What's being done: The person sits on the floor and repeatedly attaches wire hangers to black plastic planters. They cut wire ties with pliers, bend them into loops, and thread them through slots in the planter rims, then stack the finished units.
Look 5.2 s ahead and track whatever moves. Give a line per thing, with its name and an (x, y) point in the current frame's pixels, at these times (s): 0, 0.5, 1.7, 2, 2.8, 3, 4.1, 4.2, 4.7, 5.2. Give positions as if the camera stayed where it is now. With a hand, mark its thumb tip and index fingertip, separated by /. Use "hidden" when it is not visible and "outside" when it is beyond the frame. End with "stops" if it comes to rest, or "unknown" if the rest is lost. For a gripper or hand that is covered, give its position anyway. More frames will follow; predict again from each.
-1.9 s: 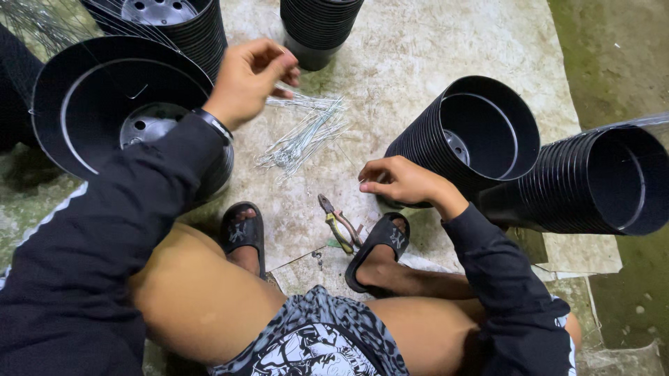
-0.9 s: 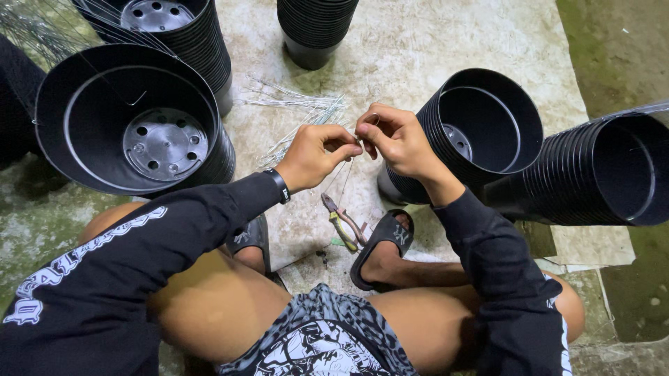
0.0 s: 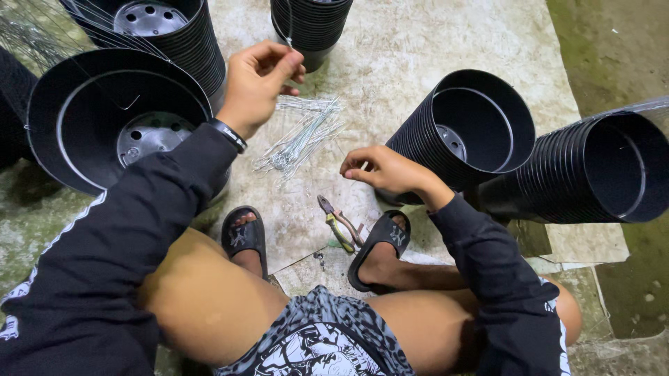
black plastic planter: (480, 124) (480, 124) (480, 124) (480, 124) (524, 83) (472, 110) (352, 172) (352, 172) (345, 172) (342, 166)
three-strand wire hanger: (295, 78) (288, 87) (540, 60) (586, 55) (638, 32) (662, 30) outside outside (410, 7) (400, 32)
left hand: (295, 58)/(299, 61) (282, 45)/(284, 52) (370, 72)/(367, 61) (456, 171)/(472, 151) (503, 153)/(516, 145) (459, 173)/(477, 164) (290, 107)/(278, 78) (302, 102)/(302, 84) (296, 103)/(295, 102) (321, 95)/(322, 104)
right hand: (346, 177)/(344, 174) (352, 192)/(350, 191) (516, 116)/(506, 114) (554, 108)/(544, 106) (635, 72)/(621, 75) (621, 76)/(604, 78) (455, 143)/(449, 149) (454, 144)/(447, 153) (463, 144)/(456, 147) (463, 168)/(460, 166)

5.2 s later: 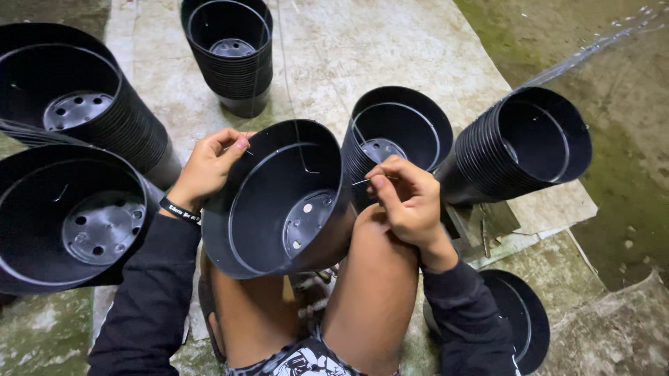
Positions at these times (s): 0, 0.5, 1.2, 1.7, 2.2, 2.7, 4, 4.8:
black plastic planter: (280, 201) (282, 201) (285, 200) (271, 201) (262, 206) (263, 205) (268, 205) (253, 179)
three-strand wire hanger: (291, 73) (286, 76) (285, 74) (289, 60) (291, 71) (315, 72) (308, 67) (211, 61)
left hand: (244, 141)/(249, 148) (248, 141)/(255, 145) (248, 141)/(252, 145) (218, 157)/(223, 158) (215, 190)/(210, 187) (224, 190)/(219, 188) (221, 180)/(218, 179) (179, 140)/(176, 140)
right hand: (376, 178)/(373, 177) (367, 182)/(362, 182) (358, 182)/(356, 180) (355, 165)/(349, 159) (315, 146)/(322, 148) (313, 142)/(320, 147) (305, 156)/(327, 161) (224, 245)/(222, 240)

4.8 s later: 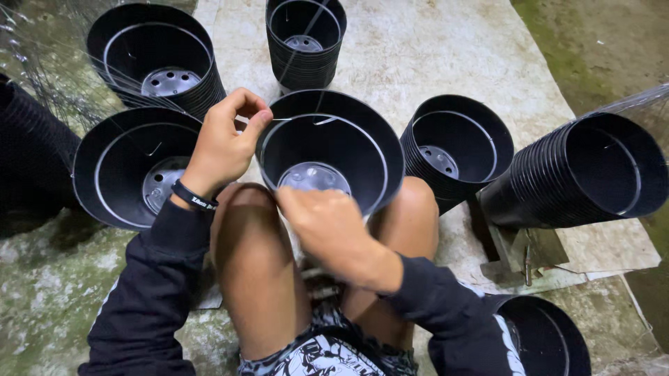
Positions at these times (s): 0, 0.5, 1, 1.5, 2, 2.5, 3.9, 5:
black plastic planter: (329, 155) (337, 182) (344, 180) (345, 179) (341, 186) (335, 177) (337, 173) (330, 174)
three-strand wire hanger: (308, 47) (306, 55) (314, 60) (318, 68) (302, 76) (311, 91) (317, 103) (318, 97)
left hand: (268, 113)/(264, 113) (297, 135)/(290, 133) (307, 147)/(300, 144) (306, 150)/(299, 146) (314, 177)/(316, 146) (340, 199)/(328, 179) (336, 208)/(329, 203) (336, 204)/(336, 190)
right hand: (293, 210)/(293, 205) (385, 185)/(388, 165) (390, 185)/(393, 168) (384, 187)/(388, 171) (382, 197)/(390, 179) (353, 214)/(355, 192) (347, 215)/(347, 208) (339, 181)/(339, 184)

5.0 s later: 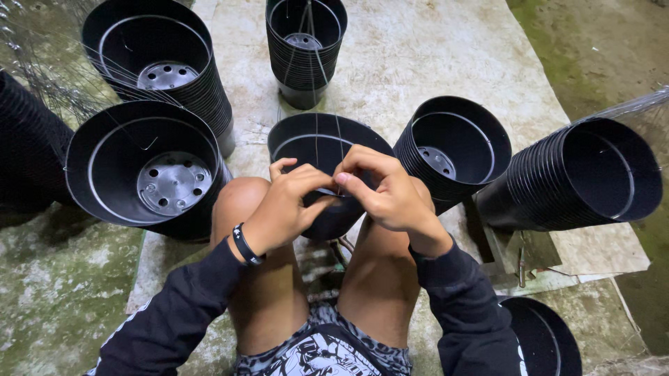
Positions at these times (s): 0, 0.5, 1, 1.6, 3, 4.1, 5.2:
black plastic planter: (329, 172) (330, 172) (332, 170) (332, 170) (334, 171) (334, 171) (334, 194)
three-strand wire hanger: (319, 94) (333, 90) (331, 96) (331, 96) (321, 97) (323, 95) (369, 97)
left hand: (334, 203)/(335, 189) (337, 204)/(333, 196) (333, 201)/(330, 196) (328, 211)/(341, 201) (333, 198)/(333, 197) (335, 194)/(333, 194) (330, 220)/(324, 208)
right hand: (339, 180)/(339, 182) (346, 178)/(344, 182) (342, 187)/(339, 182) (336, 180)/(336, 176) (341, 203)/(339, 202) (336, 206)/(339, 200) (432, 164)/(435, 142)

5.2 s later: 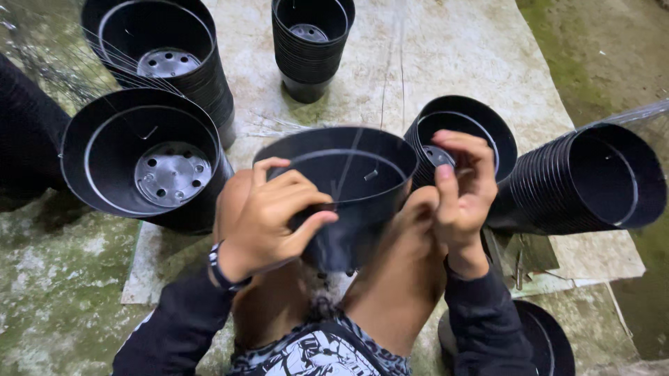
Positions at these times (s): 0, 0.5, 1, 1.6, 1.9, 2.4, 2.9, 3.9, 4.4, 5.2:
black plastic planter: (337, 193) (338, 186) (339, 185) (339, 187) (339, 186) (343, 187) (341, 187) (342, 186) (356, 224) (374, 198)
three-strand wire hanger: (376, 94) (410, 107) (407, 103) (389, 97) (392, 99) (395, 100) (398, 99) (388, 99) (377, 91) (399, 81)
left hand: (331, 219)/(325, 207) (355, 215)/(353, 205) (360, 204)/(357, 201) (354, 216)/(367, 210) (359, 213)/(355, 203) (363, 202)/(357, 204) (360, 206)/(355, 208) (360, 197)/(354, 199) (302, 202)/(300, 166) (388, 234)/(380, 223)
right hand: (438, 166)/(443, 143) (374, 195)/(374, 190) (370, 191)/(370, 190) (362, 186)/(365, 188) (368, 194)/(367, 189) (374, 222)/(375, 205) (363, 210)/(363, 210) (360, 210)/(361, 203) (421, 154)/(420, 164) (375, 250)/(375, 216)

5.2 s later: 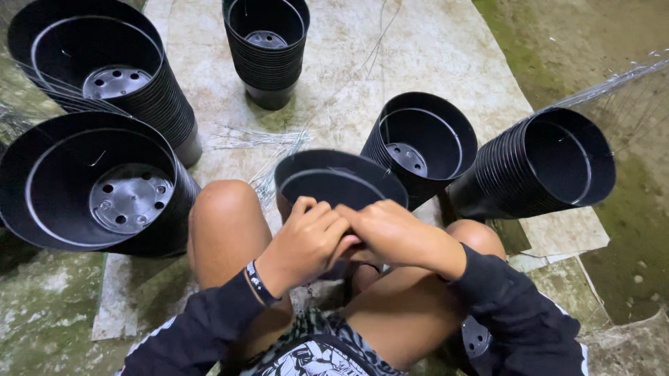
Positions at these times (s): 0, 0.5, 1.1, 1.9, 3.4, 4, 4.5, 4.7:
black plastic planter: (339, 204) (325, 248) (320, 254) (390, 189) (617, 147) (551, 158) (545, 145) (545, 145)
three-strand wire hanger: (350, 84) (319, 108) (326, 117) (354, 75) hidden hidden hidden hidden
left hand: (355, 239)/(346, 229) (311, 115)/(303, 93) (328, 72)/(331, 101) (307, 49)/(326, 39) unknown
right hand: (345, 256)/(342, 222) (362, 303)/(359, 284) (335, 329)/(309, 295) (419, 289)/(385, 253) (554, 200)/(562, 192) (521, 188)/(528, 196) (503, 170)/(516, 153) (420, 157)/(422, 137)

